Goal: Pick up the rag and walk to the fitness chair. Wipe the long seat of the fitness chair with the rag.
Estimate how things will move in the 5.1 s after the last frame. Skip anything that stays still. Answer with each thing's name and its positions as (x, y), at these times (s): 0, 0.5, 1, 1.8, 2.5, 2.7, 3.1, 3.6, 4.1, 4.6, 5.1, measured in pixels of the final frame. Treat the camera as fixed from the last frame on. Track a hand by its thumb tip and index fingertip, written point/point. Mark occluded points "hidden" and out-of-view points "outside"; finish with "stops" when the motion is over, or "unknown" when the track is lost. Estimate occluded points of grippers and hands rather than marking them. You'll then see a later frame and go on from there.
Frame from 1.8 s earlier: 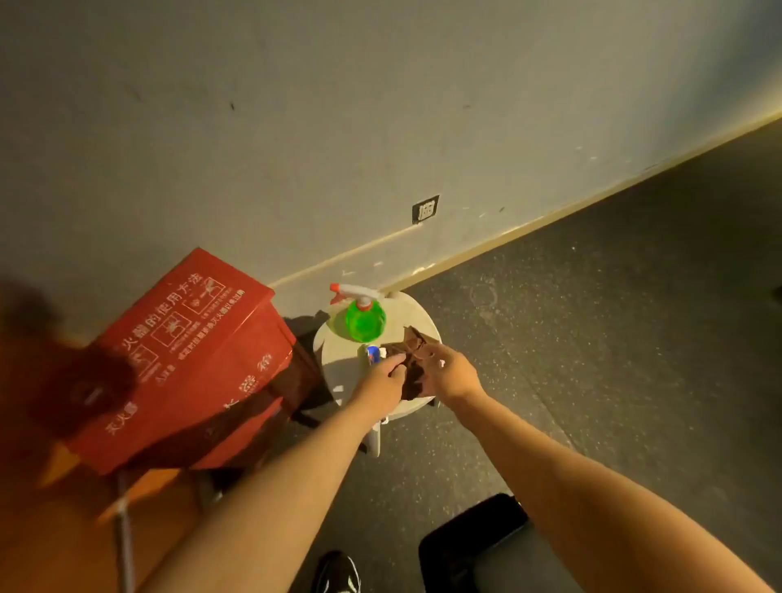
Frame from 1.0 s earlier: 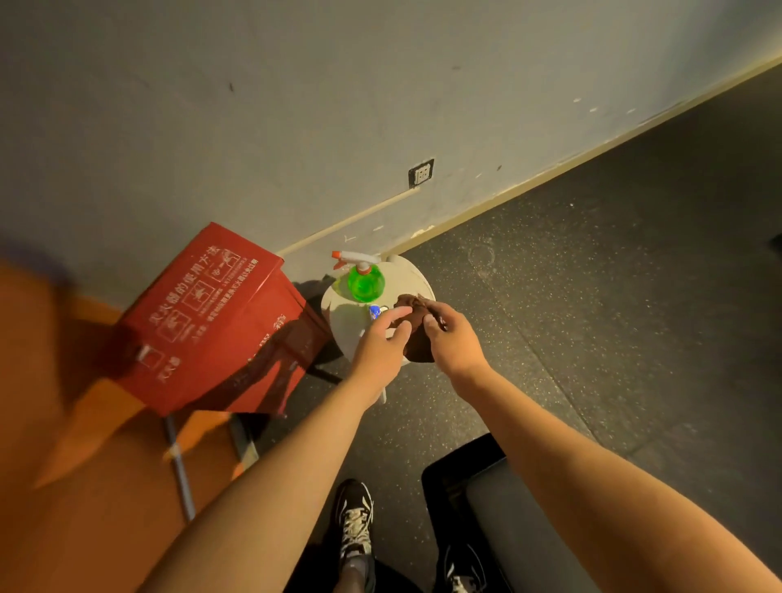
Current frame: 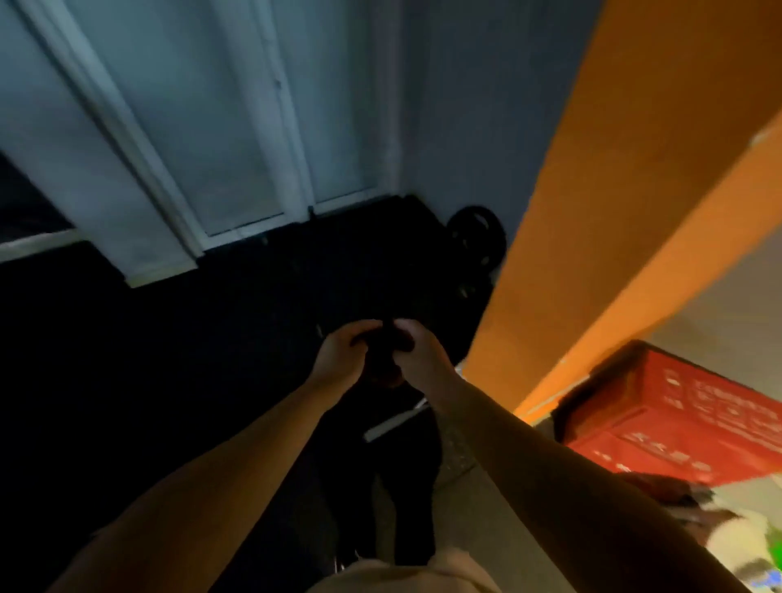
dark brown rag: (384, 352) (150, 292) outside outside outside outside outside outside hidden hidden hidden
left hand: (363, 336)/(383, 322) (126, 283)/(114, 269) outside outside outside outside outside outside unknown
right hand: (393, 349)/(391, 323) (151, 268)/(133, 266) outside outside outside outside outside outside unknown

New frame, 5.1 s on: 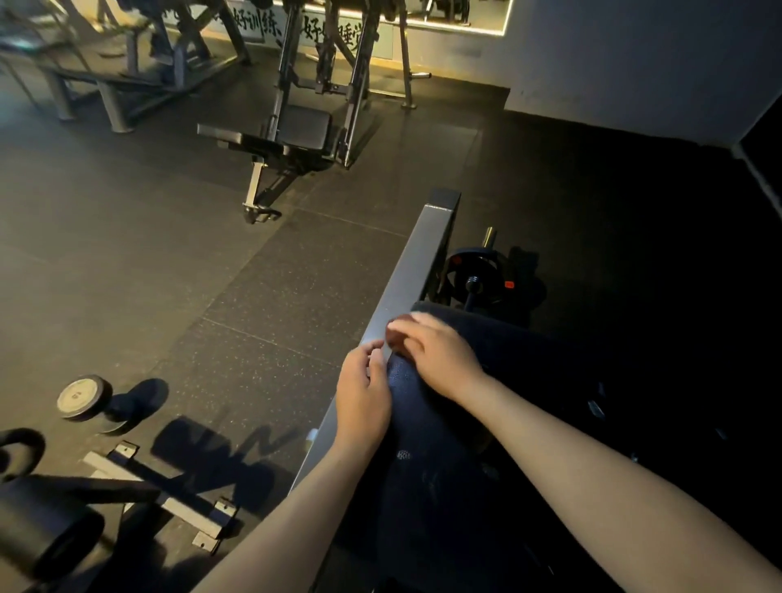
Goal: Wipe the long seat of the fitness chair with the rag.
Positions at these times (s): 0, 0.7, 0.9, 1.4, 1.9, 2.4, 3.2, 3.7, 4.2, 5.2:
dark brown rag: (398, 337) (433, 310) (427, 319) (432, 305) (434, 305) (421, 326) (400, 361) (386, 417) (357, 540) (406, 583)
left hand: (377, 352)/(390, 343) (434, 318)/(432, 295) (424, 333)/(421, 321) (428, 317)/(437, 304) (429, 306)/(433, 297) (412, 322)/(419, 310) (399, 367)/(404, 349) (372, 413)/(383, 387) (346, 558)/(347, 517) (387, 563)/(368, 504)
right hand: (413, 336)/(393, 325) (450, 305)/(440, 293) (443, 321)/(439, 305) (440, 319)/(436, 304) (441, 323)/(440, 302) (431, 338)/(428, 316) (408, 376)/(406, 350) (399, 422)/(393, 393) (381, 536)/(366, 500) (412, 581)/(385, 547)

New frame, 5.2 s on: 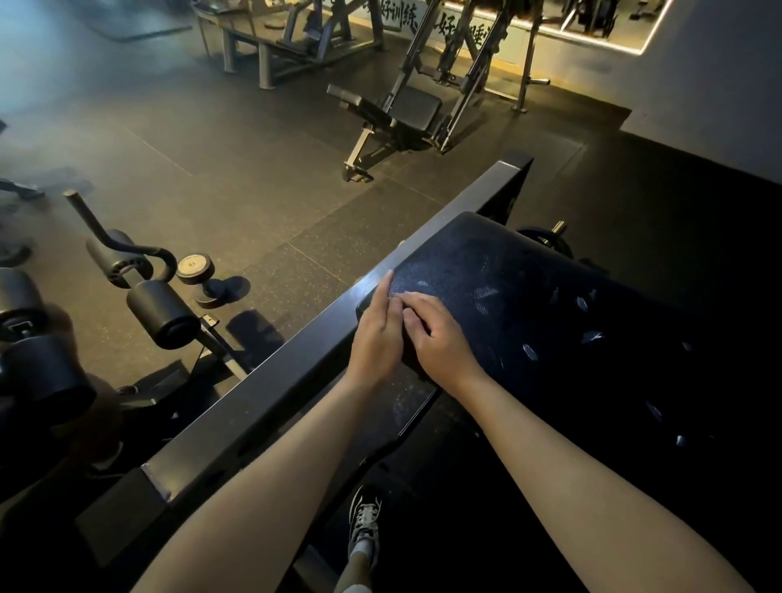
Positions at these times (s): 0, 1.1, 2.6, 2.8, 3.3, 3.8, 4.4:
dark brown rag: (403, 320) (426, 274) (457, 232) (461, 222) (474, 223) (494, 230) (521, 233)
left hand: (396, 299)/(393, 273) (388, 285)/(390, 272) (438, 232)/(446, 235) (436, 229)/(449, 231) (453, 230)/(450, 226) (475, 231)/(475, 228) (484, 243)/(484, 237)
right hand: (408, 313)/(396, 295) (424, 281)/(427, 274) (469, 233)/(469, 218) (449, 231)/(449, 216) (469, 234)/(467, 216) (488, 244)/(485, 225) (527, 241)/(528, 232)

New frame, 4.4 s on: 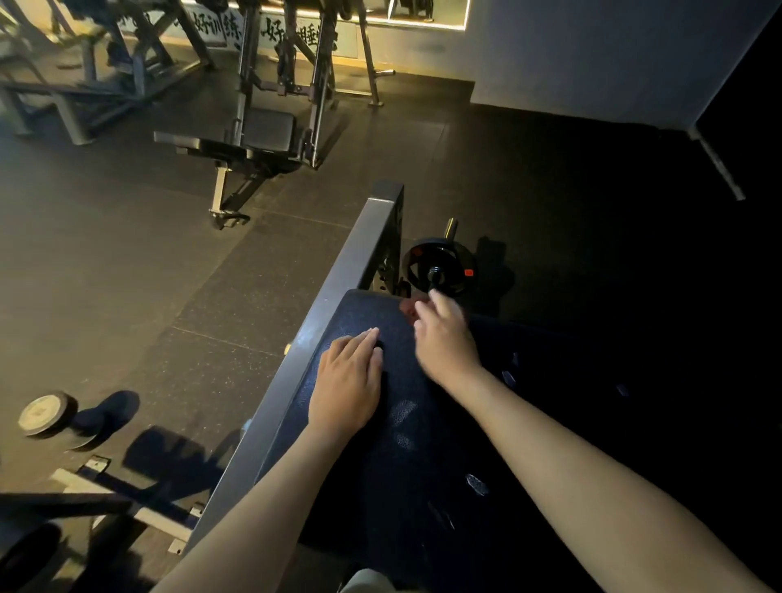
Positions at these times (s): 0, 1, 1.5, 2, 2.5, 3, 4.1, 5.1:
dark brown rag: (415, 308) (387, 337) (376, 393) (374, 429) (359, 421) (373, 396) (317, 437) (262, 467)
left hand: (377, 349)/(375, 330) (368, 354)/(369, 336) (360, 409)/(354, 385) (358, 447)/(346, 421) (347, 447)/(340, 423) (352, 457)/(338, 428) (294, 522)/(287, 481) (268, 517)/(253, 474)
right hand: (425, 318)/(423, 302) (391, 363)/(385, 335) (386, 420)/(369, 393) (394, 451)/(370, 426) (384, 423)/(362, 396) (392, 400)/(376, 370) (318, 462)/(315, 425) (276, 488)/(259, 458)

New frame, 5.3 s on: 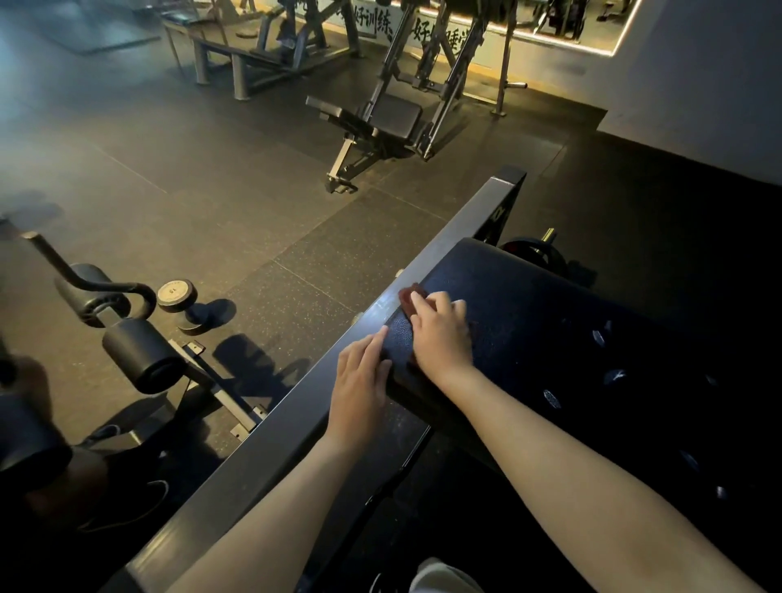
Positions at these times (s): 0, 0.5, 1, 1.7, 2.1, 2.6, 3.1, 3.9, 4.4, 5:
dark brown rag: (413, 302) (414, 328) (419, 359) (395, 356) (411, 373) (440, 389) (432, 409) (495, 410) (517, 416) (545, 434)
left hand: (387, 362)/(382, 328) (428, 346)/(427, 320) (411, 394)/(420, 367) (404, 391)/(391, 357) (410, 403)/(402, 368) (443, 420)/(435, 388) (437, 435)/(423, 401) (504, 442)/(495, 410) (532, 450)/(517, 415) (565, 472)/(542, 430)
right hand: (418, 313)/(417, 293) (437, 328)/(417, 329) (442, 363)/(432, 350) (441, 382)/(435, 364) (455, 400)/(444, 375) (471, 413)/(458, 388) (474, 424)/(461, 399) (533, 436)/(517, 413) (562, 438)/(549, 414) (576, 448)/(559, 425)

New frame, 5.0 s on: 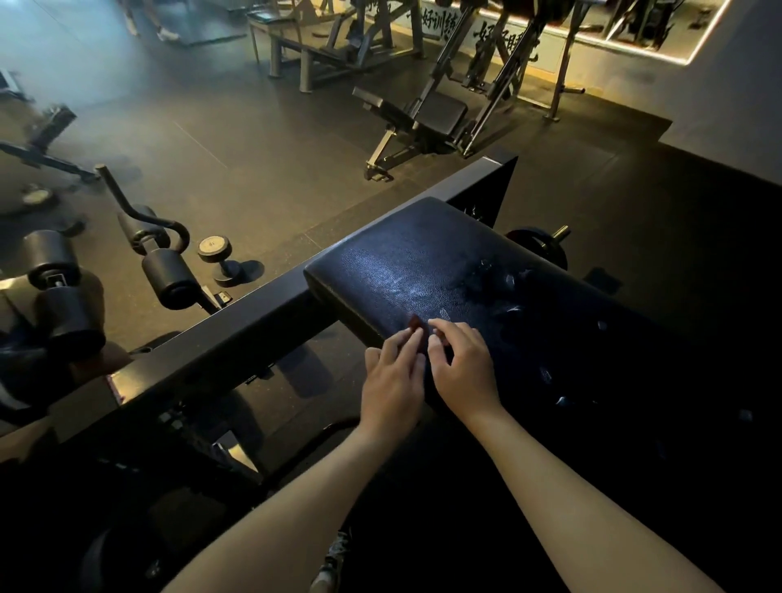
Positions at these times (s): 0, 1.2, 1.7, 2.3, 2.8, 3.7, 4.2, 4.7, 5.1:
dark brown rag: (417, 328) (446, 305) (424, 291) (390, 279) (419, 282) (522, 242) (546, 253) (542, 247) (526, 235)
left hand: (421, 355)/(420, 329) (393, 304)/(401, 298) (393, 301)/(403, 293) (367, 288)/(374, 274) (378, 289)/(383, 277) (468, 272)/(465, 263) (471, 277)/(467, 268) (472, 274)/(467, 264) (456, 254)/(453, 242)
right hand: (435, 338)/(432, 324) (430, 310)/(443, 301) (416, 312)/(422, 294) (398, 282)/(398, 261) (427, 282)/(430, 265) (520, 260)/(517, 245) (541, 275)/(537, 264) (527, 268)/(528, 255) (516, 244)/(518, 230)

